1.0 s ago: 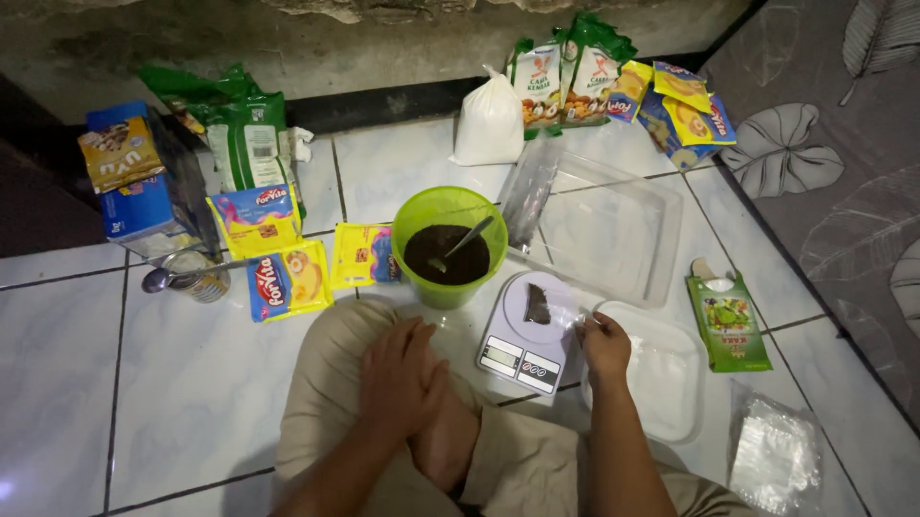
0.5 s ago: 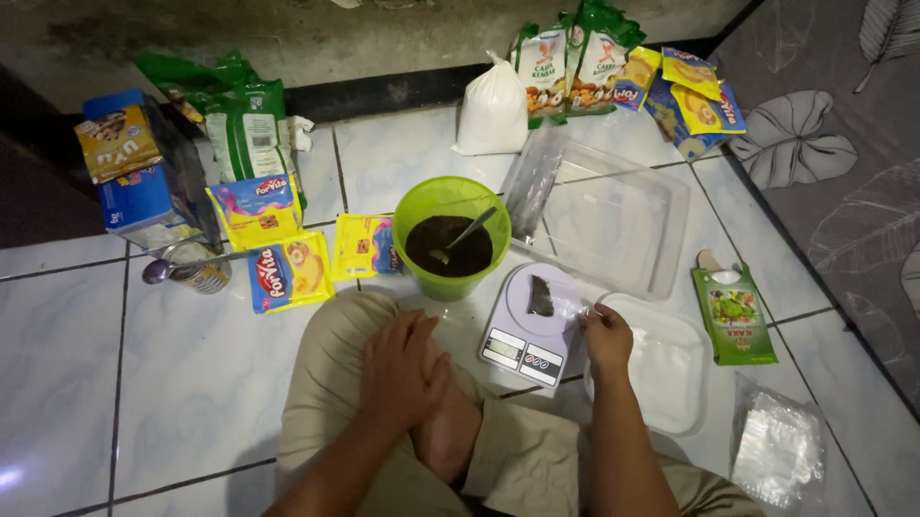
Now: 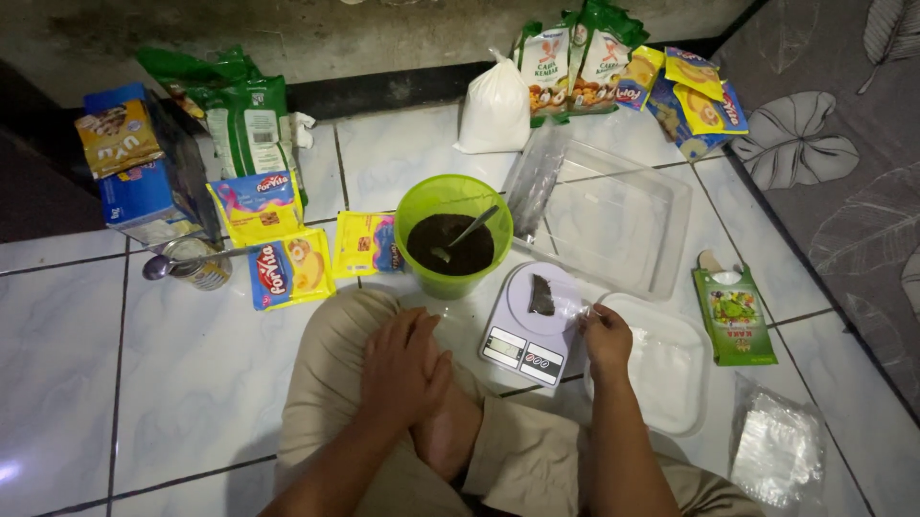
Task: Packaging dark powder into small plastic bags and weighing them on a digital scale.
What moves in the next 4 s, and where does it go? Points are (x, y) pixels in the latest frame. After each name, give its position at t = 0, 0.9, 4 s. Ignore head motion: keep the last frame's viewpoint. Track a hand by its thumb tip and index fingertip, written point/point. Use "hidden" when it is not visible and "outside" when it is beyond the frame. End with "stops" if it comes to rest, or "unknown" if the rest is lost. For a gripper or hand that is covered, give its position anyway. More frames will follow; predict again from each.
small clear plastic bag of dark powder: (552, 299) (552, 293) (579, 115)
left hand: (446, 359)/(437, 316) (447, 329)/(441, 307) (470, 270)/(441, 253)
right hand: (591, 313)/(593, 307) (575, 307)/(589, 303) (649, 280)/(647, 266)

